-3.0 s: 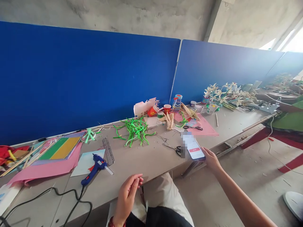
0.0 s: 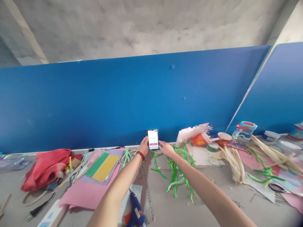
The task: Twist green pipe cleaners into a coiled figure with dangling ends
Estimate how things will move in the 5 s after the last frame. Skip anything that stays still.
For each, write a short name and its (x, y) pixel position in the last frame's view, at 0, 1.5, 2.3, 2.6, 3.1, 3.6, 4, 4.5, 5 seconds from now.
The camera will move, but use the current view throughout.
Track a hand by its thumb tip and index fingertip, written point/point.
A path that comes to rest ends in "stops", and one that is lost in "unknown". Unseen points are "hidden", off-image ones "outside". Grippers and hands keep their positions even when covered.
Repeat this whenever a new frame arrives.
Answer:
blue hot glue gun: (136, 209) (136, 214) (125, 208) (125, 213) (128, 221) stops
green pipe cleaner: hidden hidden hidden hidden (213, 189) (205, 204) (204, 211) (209, 213) (211, 214)
left hand: (149, 136)/(151, 136) outside/(126, 225) (114, 222)/(115, 214) outside/(113, 216) outside/(186, 225) (201, 211)/(198, 207) (194, 202)/(192, 211) (196, 217)/outside (195, 224)/outside

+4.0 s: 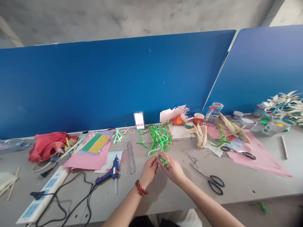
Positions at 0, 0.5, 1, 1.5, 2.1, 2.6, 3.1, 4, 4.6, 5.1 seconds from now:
green pipe cleaner: (162, 160) (164, 159) (165, 159) (151, 155) (135, 149) stops
green pipe cleaner: hidden hidden hidden hidden (170, 138) (167, 155) (152, 164) (140, 171) (140, 177) (141, 179)
left hand: (160, 158)/(160, 165) (159, 165)/(159, 174) (158, 169)/(158, 178) (150, 165)/(151, 169) (147, 159)/(147, 156) (163, 150)/(166, 153) (140, 141)/(142, 145) (120, 142)/(120, 144) (129, 152)/(134, 149) (126, 151)/(127, 153)
right hand: (161, 161)/(158, 157) (169, 150)/(167, 159) (161, 167)/(160, 170) (170, 142)/(171, 145) (177, 134)/(177, 136) (168, 154)/(164, 152) (163, 176)/(160, 180) (159, 191)/(160, 207) (163, 189)/(163, 202) (161, 209)/(168, 222)

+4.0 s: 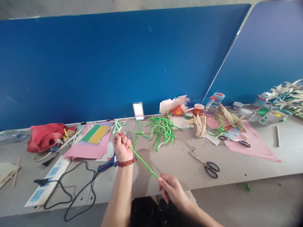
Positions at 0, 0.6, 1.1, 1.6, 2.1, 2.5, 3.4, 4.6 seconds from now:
green pipe cleaner: (140, 158) (140, 164) (141, 166) (129, 156) (138, 153) (148, 151) (155, 151) (157, 158)
green pipe cleaner: hidden hidden hidden hidden (159, 123) (162, 135) (163, 152) (163, 153)
left hand: (119, 132)/(120, 134) (129, 142)/(134, 138) (126, 140)/(127, 142) (128, 152)/(133, 151) (135, 144)/(139, 147) (150, 143)/(153, 143) (161, 150)/(162, 154) (161, 153)/(163, 162)
right hand: (159, 176)/(160, 189) (163, 174)/(163, 185) (161, 191)/(167, 201) (155, 143)/(156, 145) (158, 122)/(160, 126) (163, 126)/(166, 130) (163, 150)/(161, 151) (162, 153)/(163, 154)

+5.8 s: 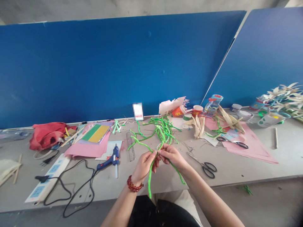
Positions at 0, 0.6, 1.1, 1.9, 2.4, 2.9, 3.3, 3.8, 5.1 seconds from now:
green pipe cleaner: (154, 157) (154, 156) (154, 158) (153, 157) (154, 157) (156, 156) (156, 156) (158, 158) (165, 155)
green pipe cleaner: (160, 152) (158, 151) (159, 154) (160, 153) (158, 156) (158, 158) (158, 157) (160, 158) (167, 153)
left hand: (158, 151)/(159, 161) (157, 152)/(159, 161) (158, 153)/(158, 164) (157, 151)/(160, 161) (158, 151)/(157, 161) (159, 154)/(159, 162) (161, 156)/(159, 163) (159, 158)/(158, 167) (164, 158)/(165, 165)
right hand: (158, 150)/(160, 153) (157, 151)/(158, 152) (159, 153)/(159, 153) (159, 152)/(160, 153) (161, 154)/(157, 156) (161, 157)/(157, 157) (162, 156)/(159, 157) (163, 157)/(162, 159) (173, 136)/(175, 148)

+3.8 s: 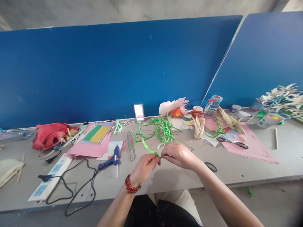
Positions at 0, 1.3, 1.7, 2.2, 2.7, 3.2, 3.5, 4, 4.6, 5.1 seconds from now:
green pipe cleaner: (159, 157) (166, 155) (164, 154) (166, 159) (165, 162) (163, 161) (158, 155) stops
green pipe cleaner: (160, 157) (168, 152) (166, 151) (167, 156) (166, 160) (164, 160) (159, 154) stops
left hand: (160, 157)/(159, 166) (164, 158)/(166, 164) (164, 155)/(164, 164) (165, 158)/(165, 167) (160, 169)/(159, 180) (165, 160)/(164, 162) (160, 157)/(158, 160) (156, 154)/(155, 157) (156, 153)/(157, 159) (158, 155)/(158, 159)
right hand: (163, 156)/(163, 158) (173, 135)/(175, 148) (165, 142)/(162, 148) (173, 131)/(173, 148) (177, 127)/(178, 143) (167, 129)/(168, 144) (159, 144)/(159, 148) (157, 159)/(158, 156) (158, 156)/(161, 156) (157, 157)/(160, 154)

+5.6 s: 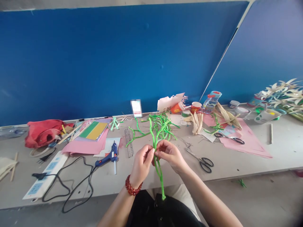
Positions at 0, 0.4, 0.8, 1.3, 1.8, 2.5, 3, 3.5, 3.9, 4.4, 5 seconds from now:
green pipe cleaner: (155, 153) (154, 155) (153, 155) (153, 154) (152, 153) (150, 154) (151, 154) (150, 153) (149, 148) stops
green pipe cleaner: (156, 153) (155, 154) (154, 157) (155, 159) (154, 160) (153, 160) (152, 160) (151, 159) (153, 151) (155, 147) (155, 147)
left hand: (155, 149)/(154, 156) (154, 150)/(154, 157) (155, 151)/(153, 157) (155, 155)/(154, 157) (153, 151)/(152, 157) (150, 150)/(151, 153) (155, 156)/(152, 156) (154, 156)/(153, 156) (152, 151)/(151, 150) (150, 146)/(149, 150) (150, 146)/(149, 151)
right hand: (154, 153)/(158, 150) (154, 155)/(157, 153) (157, 156)/(155, 159) (154, 156)/(156, 155) (153, 158)/(155, 152) (153, 156)/(152, 158) (155, 155)/(151, 157) (153, 155)/(151, 156) (153, 150)/(148, 151) (154, 146)/(153, 150) (155, 147)/(156, 150)

